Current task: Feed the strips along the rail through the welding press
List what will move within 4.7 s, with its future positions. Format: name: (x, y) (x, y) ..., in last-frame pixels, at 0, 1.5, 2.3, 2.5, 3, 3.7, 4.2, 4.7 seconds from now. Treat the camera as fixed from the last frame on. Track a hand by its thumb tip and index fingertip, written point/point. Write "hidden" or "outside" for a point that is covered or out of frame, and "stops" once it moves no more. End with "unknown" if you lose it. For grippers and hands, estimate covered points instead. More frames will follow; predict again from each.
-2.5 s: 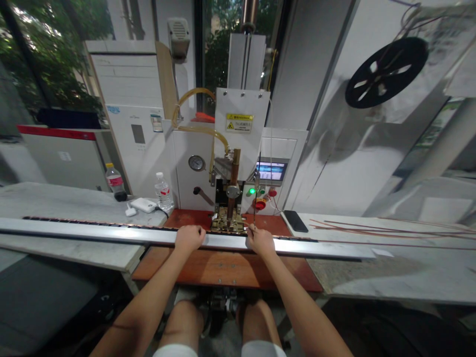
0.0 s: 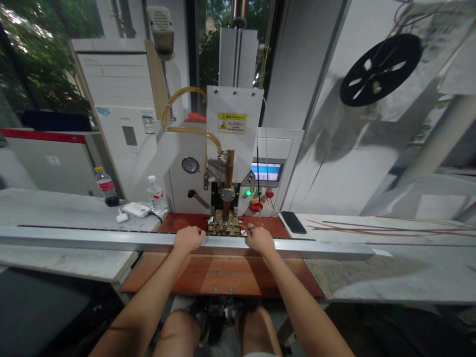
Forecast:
left hand: (202, 232)/(198, 237) (203, 231)/(199, 237) (194, 226)/(195, 231) (191, 228)/(188, 234) stops
right hand: (247, 229)/(248, 232) (236, 230)/(238, 231) stops

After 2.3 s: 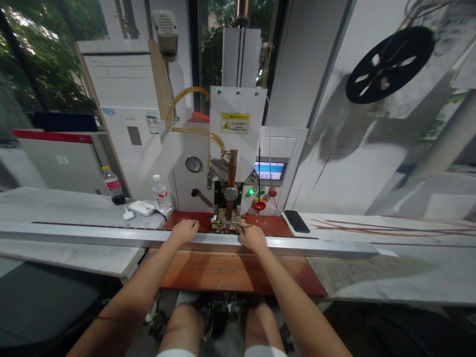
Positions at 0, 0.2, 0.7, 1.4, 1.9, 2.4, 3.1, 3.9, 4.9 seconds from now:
left hand: (198, 224)/(198, 229) (195, 226)/(192, 231) (194, 229)/(192, 233) stops

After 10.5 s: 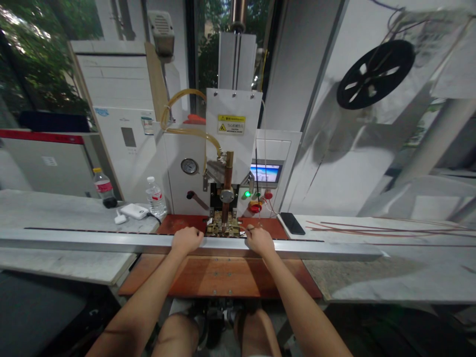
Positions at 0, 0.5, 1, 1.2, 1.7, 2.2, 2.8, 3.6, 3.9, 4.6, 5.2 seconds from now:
left hand: (200, 233)/(196, 238) (200, 232)/(196, 239) (200, 232)/(196, 238) (200, 233)/(196, 238) (200, 232)/(196, 239) (199, 229)/(197, 237) (190, 226)/(188, 232) (191, 232)/(187, 238) stops
right hand: (247, 231)/(249, 233) (246, 230)/(248, 233) (241, 227)/(243, 229) (237, 228)/(239, 230) stops

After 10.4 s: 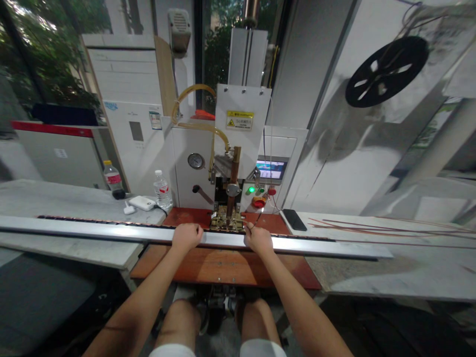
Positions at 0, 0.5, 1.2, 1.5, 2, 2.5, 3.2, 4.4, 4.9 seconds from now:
right hand: (246, 228)/(248, 229) (248, 228)/(250, 229) (249, 228)/(252, 230) (250, 228)/(253, 231) (251, 228)/(254, 230) (251, 227)/(251, 228) (249, 225)/(250, 227) (242, 221)/(243, 223) (238, 226)/(238, 227)

